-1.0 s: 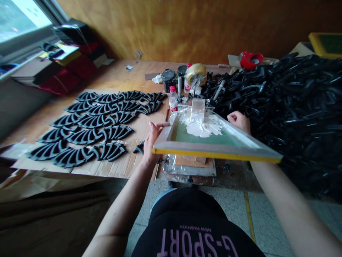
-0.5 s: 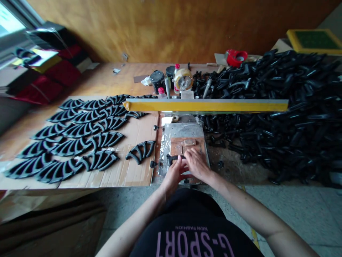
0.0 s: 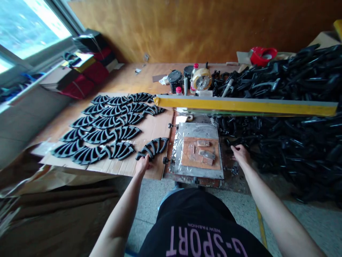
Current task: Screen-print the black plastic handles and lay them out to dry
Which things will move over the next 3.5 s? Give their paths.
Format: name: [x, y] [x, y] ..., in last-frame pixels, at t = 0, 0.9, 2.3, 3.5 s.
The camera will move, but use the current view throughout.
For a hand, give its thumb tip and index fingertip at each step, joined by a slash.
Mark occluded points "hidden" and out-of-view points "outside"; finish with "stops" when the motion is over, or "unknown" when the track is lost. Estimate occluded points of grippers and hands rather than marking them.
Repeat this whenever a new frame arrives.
screen-printing frame with yellow edge: [235, 109] [205, 150] [208, 147] [222, 104]
bunch of black plastic handles: [156, 147] [156, 147] [156, 147] [149, 148]
black plastic handle: [174, 157] [144, 155] [144, 155] [137, 156]
black plastic handle: [231, 144] hidden hidden [137, 166]

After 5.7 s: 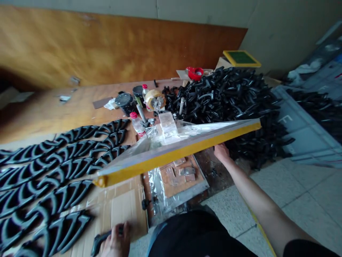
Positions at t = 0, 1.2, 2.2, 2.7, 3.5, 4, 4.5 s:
screen-printing frame with yellow edge: [179, 145] [185, 167] [179, 168] [191, 133] [193, 128] [193, 128] [181, 169]
small ink-covered squeegee: [167, 124] [167, 124] [184, 177] [167, 126] stops
black plastic handle: [106, 237] [124, 240] stops
black plastic handle: hidden hidden hidden [182, 168] [155, 192] [120, 223] [120, 223]
black plastic handle: hidden hidden hidden hidden [219, 152] [179, 171] hidden
left hand: [126, 237]/[129, 227] [146, 186]/[150, 177] [157, 188]/[151, 179] [116, 157]/[139, 149] unknown
right hand: [212, 149]/[211, 148] [201, 148]/[196, 148] [181, 174]/[178, 175] [190, 145]/[193, 146] [221, 153]/[217, 153] [182, 169]/[178, 169] [192, 143]/[190, 134]

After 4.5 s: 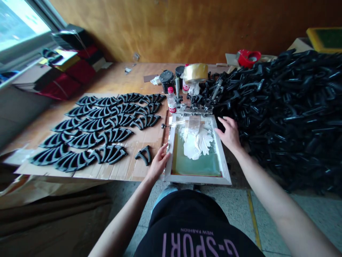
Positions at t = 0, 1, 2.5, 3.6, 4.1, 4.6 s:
screen-printing frame with yellow edge: [196, 148] [195, 149] [226, 108] [194, 147] [194, 147] [200, 135]
small ink-covered squeegee: [194, 124] [196, 135] [197, 95] [194, 136] [195, 148] [195, 119]
left hand: [169, 151]/[168, 145] [171, 152]/[168, 146] [145, 156]/[144, 163] [172, 153]/[169, 147] [172, 153]/[169, 148] unknown
right hand: [215, 129]/[216, 120] [194, 140]/[191, 132] [208, 144]/[208, 141] [193, 138]/[192, 136] [197, 150]/[194, 152] [206, 115]/[206, 104]

